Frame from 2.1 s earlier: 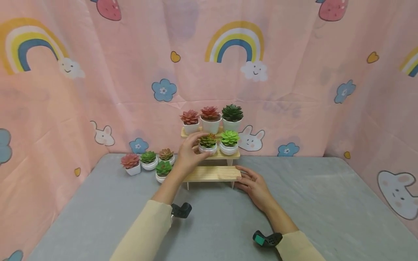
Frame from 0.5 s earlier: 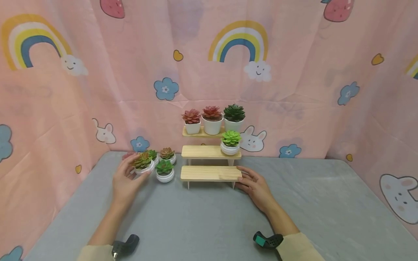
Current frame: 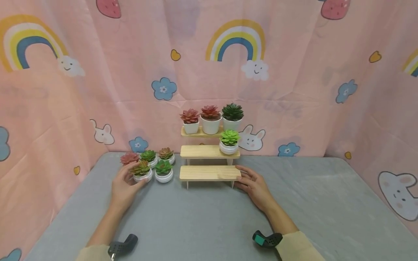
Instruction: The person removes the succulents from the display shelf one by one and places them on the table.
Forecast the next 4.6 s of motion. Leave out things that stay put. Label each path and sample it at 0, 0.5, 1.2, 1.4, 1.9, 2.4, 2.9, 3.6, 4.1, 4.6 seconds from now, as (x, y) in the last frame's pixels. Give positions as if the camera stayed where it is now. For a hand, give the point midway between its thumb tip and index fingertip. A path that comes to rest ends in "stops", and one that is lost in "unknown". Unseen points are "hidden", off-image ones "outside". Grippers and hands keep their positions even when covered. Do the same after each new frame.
left hand: (151, 171) (150, 174) (150, 171) (148, 164) (171, 148) (217, 142) (237, 139) stops

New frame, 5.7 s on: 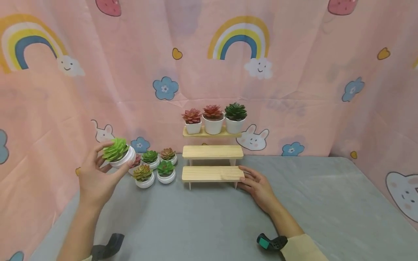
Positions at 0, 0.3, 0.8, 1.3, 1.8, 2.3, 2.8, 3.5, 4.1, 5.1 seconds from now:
lime-green succulent in round ribbed pot: (119, 154) (112, 157) (115, 167) (119, 177) (124, 181) (126, 186) stops
red succulent in square pot: (193, 121) (193, 121) (193, 121) (193, 121) (193, 121) (193, 121) (193, 121) (193, 121) (193, 121) (180, 133)
left hand: (130, 152) (125, 155) (126, 163) (129, 174) (134, 178) (125, 167) (167, 137) (204, 118) (204, 119) (190, 132)

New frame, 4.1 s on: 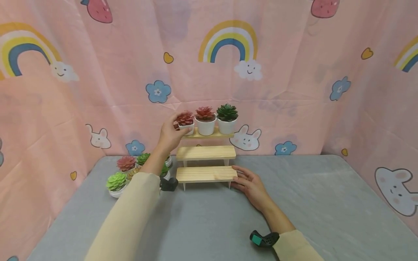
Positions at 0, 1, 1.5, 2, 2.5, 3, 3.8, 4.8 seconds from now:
red succulent in square pot: (185, 123) (171, 134) (153, 167) (158, 185) (160, 190) stops
left hand: (197, 120) (181, 133) (163, 163) (169, 182) (171, 188) (169, 188) (172, 164) (212, 114)

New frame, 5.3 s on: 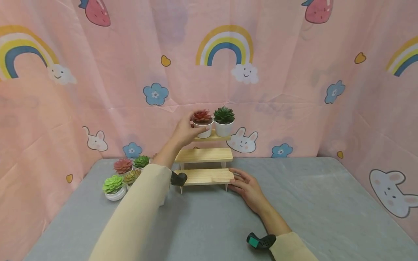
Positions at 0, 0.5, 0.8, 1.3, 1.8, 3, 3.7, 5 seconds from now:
red succulent in round pot: (203, 123) (202, 123) (194, 122) (159, 141) (121, 174) (128, 200) stops
left hand: (213, 119) (213, 119) (203, 119) (167, 139) (129, 171) (137, 195) (130, 191) (224, 123)

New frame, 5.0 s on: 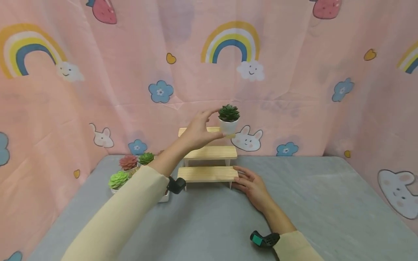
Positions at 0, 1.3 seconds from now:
left hand: (228, 121) (237, 115)

